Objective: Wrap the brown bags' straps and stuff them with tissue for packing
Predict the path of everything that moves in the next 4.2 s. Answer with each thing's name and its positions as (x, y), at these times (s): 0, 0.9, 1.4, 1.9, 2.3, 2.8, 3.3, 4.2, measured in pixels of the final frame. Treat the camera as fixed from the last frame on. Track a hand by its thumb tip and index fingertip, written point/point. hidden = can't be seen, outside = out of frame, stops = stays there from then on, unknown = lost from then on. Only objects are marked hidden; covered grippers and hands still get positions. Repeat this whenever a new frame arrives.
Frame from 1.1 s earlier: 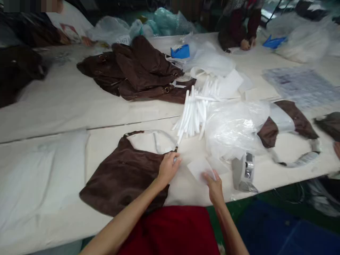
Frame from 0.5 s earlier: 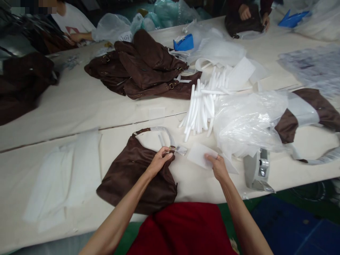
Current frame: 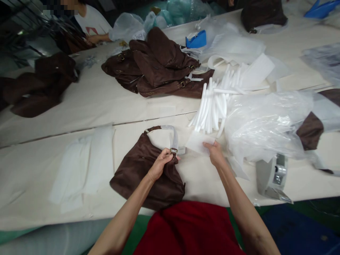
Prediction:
small white wrapping sheet: (201, 143) (188, 154) (186, 152) (189, 144) (187, 144) (178, 142) (174, 143) (170, 140)
left hand: (173, 156)/(170, 157) (178, 155)/(177, 158) (180, 152)/(179, 150) (181, 141)/(180, 142) (180, 142)/(180, 142) (179, 141)/(177, 140) (172, 140)/(173, 144) (176, 140)/(174, 139)
right hand: (202, 144)/(203, 142) (185, 151)/(184, 148) (181, 151)/(181, 148) (183, 144)/(184, 141) (193, 141)/(189, 141) (183, 140)/(179, 142) (181, 139)/(182, 146) (181, 140)/(174, 144)

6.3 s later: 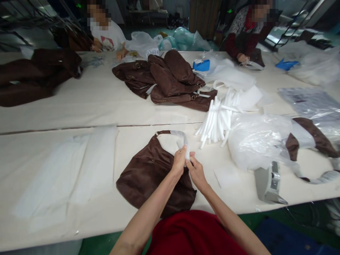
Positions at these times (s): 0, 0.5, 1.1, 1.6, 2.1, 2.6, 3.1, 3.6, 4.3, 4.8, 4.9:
brown shoulder bag: (153, 177) (149, 176) (151, 179) (149, 179) (161, 166) (177, 159) (179, 160) (179, 162) (181, 163) (173, 172) (171, 172)
small white wrapping sheet: (185, 153) (182, 159) (180, 156) (180, 158) (194, 151) (205, 155) (201, 156) (203, 157) (207, 156) (205, 160) (204, 160)
left hand: (187, 144)/(190, 151) (182, 156)/(188, 158) (181, 154)/(183, 160) (181, 157)/(185, 160) (195, 154)/(195, 152) (204, 160)/(200, 161) (203, 162)/(199, 160) (205, 163)/(200, 161) (208, 162)/(202, 162) (207, 164)/(204, 167) (206, 164)/(203, 167)
right hand: (186, 161)/(185, 165) (185, 163)/(182, 168) (188, 159)/(190, 163) (181, 148)/(185, 151) (191, 150)/(193, 155) (208, 158)/(208, 159) (281, 188)/(281, 192) (280, 187)/(281, 190) (279, 204)/(281, 210) (220, 170)/(219, 174) (211, 165)/(212, 170)

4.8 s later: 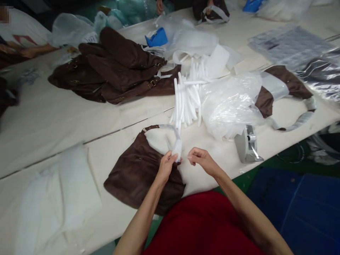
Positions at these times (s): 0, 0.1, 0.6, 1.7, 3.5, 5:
brown shoulder bag: (142, 177) (141, 177) (138, 174) (137, 167) (143, 181) (135, 195)
small white wrapping sheet: (177, 150) (176, 151) (175, 151) (172, 151) (185, 142) (169, 172)
small white wrapping sheet: (214, 153) (214, 153) (214, 153) (214, 153) (206, 152) (142, 162)
left hand: (178, 154)/(178, 157) (178, 155)/(178, 158) (174, 155)/(177, 159) (171, 153)/(175, 148) (133, 147)/(138, 153) (138, 163)/(145, 154)
right hand: (189, 158)/(191, 161) (179, 155)/(184, 158) (176, 154)/(182, 158) (172, 152)/(176, 151) (210, 153)/(214, 153) (141, 164)/(146, 158)

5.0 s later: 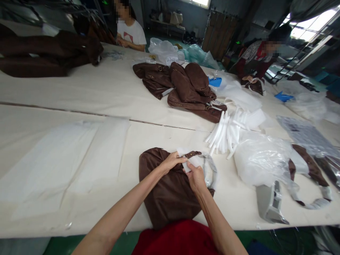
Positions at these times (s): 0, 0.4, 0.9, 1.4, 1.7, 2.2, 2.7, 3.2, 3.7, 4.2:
brown shoulder bag: (170, 188) (173, 188) (171, 190) (171, 188) (174, 187) (174, 184) (174, 182) (176, 177) (177, 174) (174, 180)
small white wrapping sheet: (212, 183) (206, 182) (206, 181) (210, 179) (213, 177) (217, 174) (212, 176) (208, 171) (208, 168) hidden
small white wrapping sheet: (187, 161) (186, 162) (187, 158) (185, 155) (187, 155) (186, 155) (187, 153) (190, 151) (189, 150) (194, 157)
left hand: (189, 160)/(189, 156) (187, 164)/(190, 159) (188, 164)/(187, 163) (186, 161)/(185, 161) (188, 166)/(188, 167) (184, 160)/(186, 167) (187, 163)/(187, 166) (186, 160)/(189, 160) (184, 155)/(187, 162) (189, 162)/(186, 167)
right hand: (188, 162)/(189, 159) (202, 161)/(204, 153) (188, 152)/(193, 151) (195, 173)/(194, 162) (189, 166)/(189, 166) (186, 161)/(188, 166) (194, 166)/(187, 159) (195, 160)/(190, 160) (195, 159)/(190, 164) (200, 162)/(195, 162)

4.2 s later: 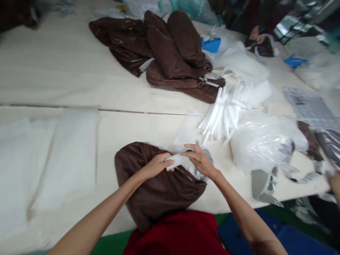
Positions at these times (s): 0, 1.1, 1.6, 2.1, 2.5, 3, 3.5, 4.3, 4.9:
brown shoulder bag: (157, 186) (180, 180) (174, 183) (167, 186) (158, 197) (156, 195) (159, 196) (162, 193) (160, 181)
small white wrapping sheet: hidden (215, 173) (215, 175) (214, 176) (212, 179) (208, 182) (208, 187) (208, 186) (204, 175)
small white wrapping sheet: (177, 161) (180, 155) (180, 156) (180, 158) (178, 159) (177, 159) (175, 160) (178, 159) (177, 127)
left hand: (175, 161)/(172, 165) (181, 160)/(175, 159) unknown
right hand: (189, 157)/(183, 158) (274, 190)/(282, 195) (278, 200)/(282, 204) (258, 206)/(260, 217) (193, 177)/(193, 178) (175, 164)/(179, 170) (175, 166)/(175, 167) unknown

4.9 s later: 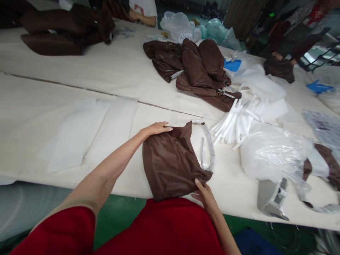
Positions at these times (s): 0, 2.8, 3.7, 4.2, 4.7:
brown shoulder bag: (173, 163) hidden (182, 153) stops
small white wrapping sheet: (211, 166) hidden (201, 126) (207, 127) (207, 129)
small white wrapping sheet: (194, 123) hidden (162, 118) (168, 117) (168, 120)
left hand: (171, 132)/(168, 125) (148, 197)/(149, 193) (175, 188)/(178, 189) (168, 182)/(172, 166) (166, 166)/(169, 165)

